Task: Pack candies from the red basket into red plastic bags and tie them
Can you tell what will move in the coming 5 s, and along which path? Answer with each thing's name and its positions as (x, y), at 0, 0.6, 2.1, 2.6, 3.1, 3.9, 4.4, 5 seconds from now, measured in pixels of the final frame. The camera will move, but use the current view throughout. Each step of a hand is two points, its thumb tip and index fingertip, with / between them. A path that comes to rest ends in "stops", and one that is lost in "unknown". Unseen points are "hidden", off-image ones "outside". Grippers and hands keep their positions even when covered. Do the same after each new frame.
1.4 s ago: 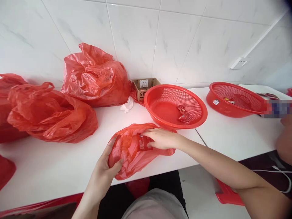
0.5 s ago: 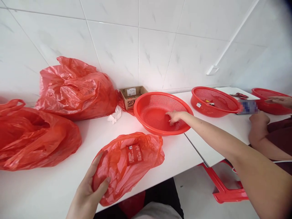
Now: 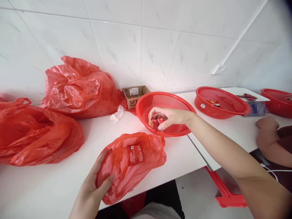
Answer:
small red plastic bag: (131, 164) (126, 167) (120, 167) (105, 160) (93, 185) (105, 166) (113, 163) (101, 182)
bunch of red wrapped candies: (155, 123) (120, 160) (120, 160) hidden hidden hidden hidden hidden
left hand: (113, 167)/(106, 150) (109, 168)/(101, 150) (86, 182)/(85, 183) unknown
right hand: (159, 131)/(151, 121) (118, 149)/(120, 148) (160, 162)/(157, 151) (167, 111)/(166, 100) (95, 129)/(85, 132) (113, 126)/(101, 125) (115, 127)/(117, 134) (88, 143)/(99, 141)

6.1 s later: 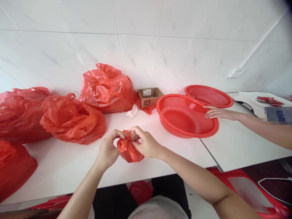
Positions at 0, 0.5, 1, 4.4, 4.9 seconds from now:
small red plastic bag: (130, 149) (130, 155) (133, 156) hidden hidden
left hand: (125, 144)/(124, 140) (125, 141)/(127, 133) (122, 138)/(124, 138) (128, 126)/(125, 132) (107, 127)/(111, 130)
right hand: (131, 144)/(126, 136) (130, 139)/(130, 140) (143, 137)/(140, 139) (156, 133)/(157, 117) (161, 122)/(161, 127)

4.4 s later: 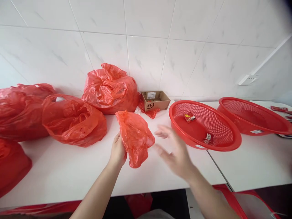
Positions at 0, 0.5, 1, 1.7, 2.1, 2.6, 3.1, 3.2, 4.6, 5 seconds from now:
small red plastic bag: (135, 137) (139, 139) (142, 136) (137, 144) (145, 145) (149, 148) (150, 153) (149, 153) (149, 149) (149, 147)
red and yellow wrapped candies: (189, 117) (189, 117) (189, 117) (189, 117) (191, 115) (187, 112) (152, 141) (151, 144) (147, 152) (147, 152)
red candy packet with white label: (209, 139) (209, 139) (209, 139) (209, 139) (209, 139) (209, 139) (209, 139) (209, 139) (195, 131) (194, 121)
left hand: (130, 133)/(126, 138) (107, 130)/(112, 134) (146, 155)/(130, 138) (116, 143)/(113, 134) (129, 149)/(126, 141) (131, 150)/(128, 143) (136, 149)/(130, 140) (135, 151)/(129, 140) (136, 152)/(127, 136) (136, 150)/(128, 136)
right hand: (163, 145)/(164, 127) (168, 131)/(167, 136) (154, 122)/(153, 121) (200, 111)/(216, 91) (191, 120)/(191, 109) (184, 115)/(183, 113) (151, 141)/(150, 133) (148, 146)/(146, 140) (195, 137)/(194, 133) (190, 122)/(191, 119)

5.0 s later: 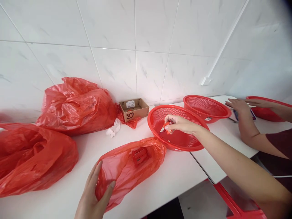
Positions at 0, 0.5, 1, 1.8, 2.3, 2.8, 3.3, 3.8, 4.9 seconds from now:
small red plastic bag: (129, 167) (131, 170) (128, 173) (126, 176) (127, 179) (122, 187) (120, 187) (117, 184) (109, 214)
red plastic basket with white label: (178, 128) (178, 128) (178, 128) (176, 131) (175, 133) (175, 133) (175, 133) (173, 133) (172, 132)
red candy packet with white label: (167, 128) (132, 157) (140, 170) (140, 170) (140, 170) (140, 170) (140, 170) (140, 170) hidden
small dark red wrapped candy: hidden hidden hidden (161, 143) (146, 154) (126, 168) (128, 178) (128, 178) hidden
left hand: (112, 176)/(102, 160) (115, 172)/(106, 157) (112, 177)/(103, 159) (101, 185)/(90, 169) (91, 199)/(78, 181) (91, 196)/(87, 185) (85, 202)/(81, 190) (84, 200)/(79, 187) (18, 160)/(30, 166)
right hand: (165, 129)/(166, 126) (129, 164)/(129, 158) (139, 153)/(132, 146) (166, 150)/(161, 144) unknown

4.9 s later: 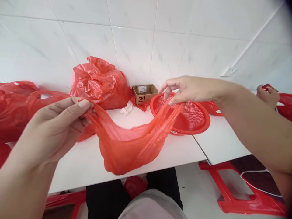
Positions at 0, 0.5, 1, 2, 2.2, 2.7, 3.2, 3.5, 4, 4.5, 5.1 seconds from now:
small red plastic bag: (131, 146) (128, 129) (122, 140) (125, 133) (124, 126) (130, 144) (129, 139) (131, 139) (129, 139) (131, 135) (129, 140)
left hand: (82, 100)/(87, 107) (85, 102)/(90, 98) (121, 101)/(123, 111) (106, 126)/(111, 125) (107, 143)/(111, 143) (126, 123)/(129, 125) (124, 132)/(127, 125) (121, 133)/(123, 129) (127, 130)/(128, 131) (127, 129)/(128, 120) (121, 142)/(123, 138)
right hand: (168, 101)/(164, 94) (152, 77)/(151, 76) (112, 104)/(108, 97) (132, 101)/(137, 108) (138, 100)/(141, 106) (116, 115)/(115, 113) (137, 135)/(136, 136) (145, 132)/(145, 134) (133, 135)/(133, 129) (130, 131)/(132, 121) (127, 119)/(126, 115)

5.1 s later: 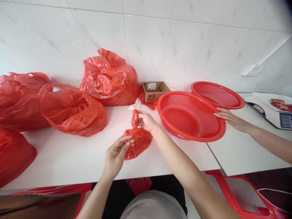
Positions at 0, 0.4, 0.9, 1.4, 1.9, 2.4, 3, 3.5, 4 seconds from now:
small red plastic bag: (138, 141) (137, 144) (138, 146) (142, 149) (145, 157) (147, 153) (141, 145) (136, 145) (136, 153)
left hand: (130, 142)/(131, 138) (125, 139)/(126, 134) (134, 135)/(121, 116) (142, 138)/(133, 123) (140, 139)/(142, 136) (144, 137)/(144, 143) (136, 132)/(139, 134) (139, 140)/(136, 138) (134, 134)/(132, 129)
right hand: (136, 118)/(135, 114) (142, 113)/(141, 109) (127, 127)/(126, 124) (133, 112)/(138, 120) (141, 108)/(141, 111) (129, 114)/(129, 109) (145, 129)/(144, 128) (142, 137)/(138, 130) (138, 136)/(137, 132)

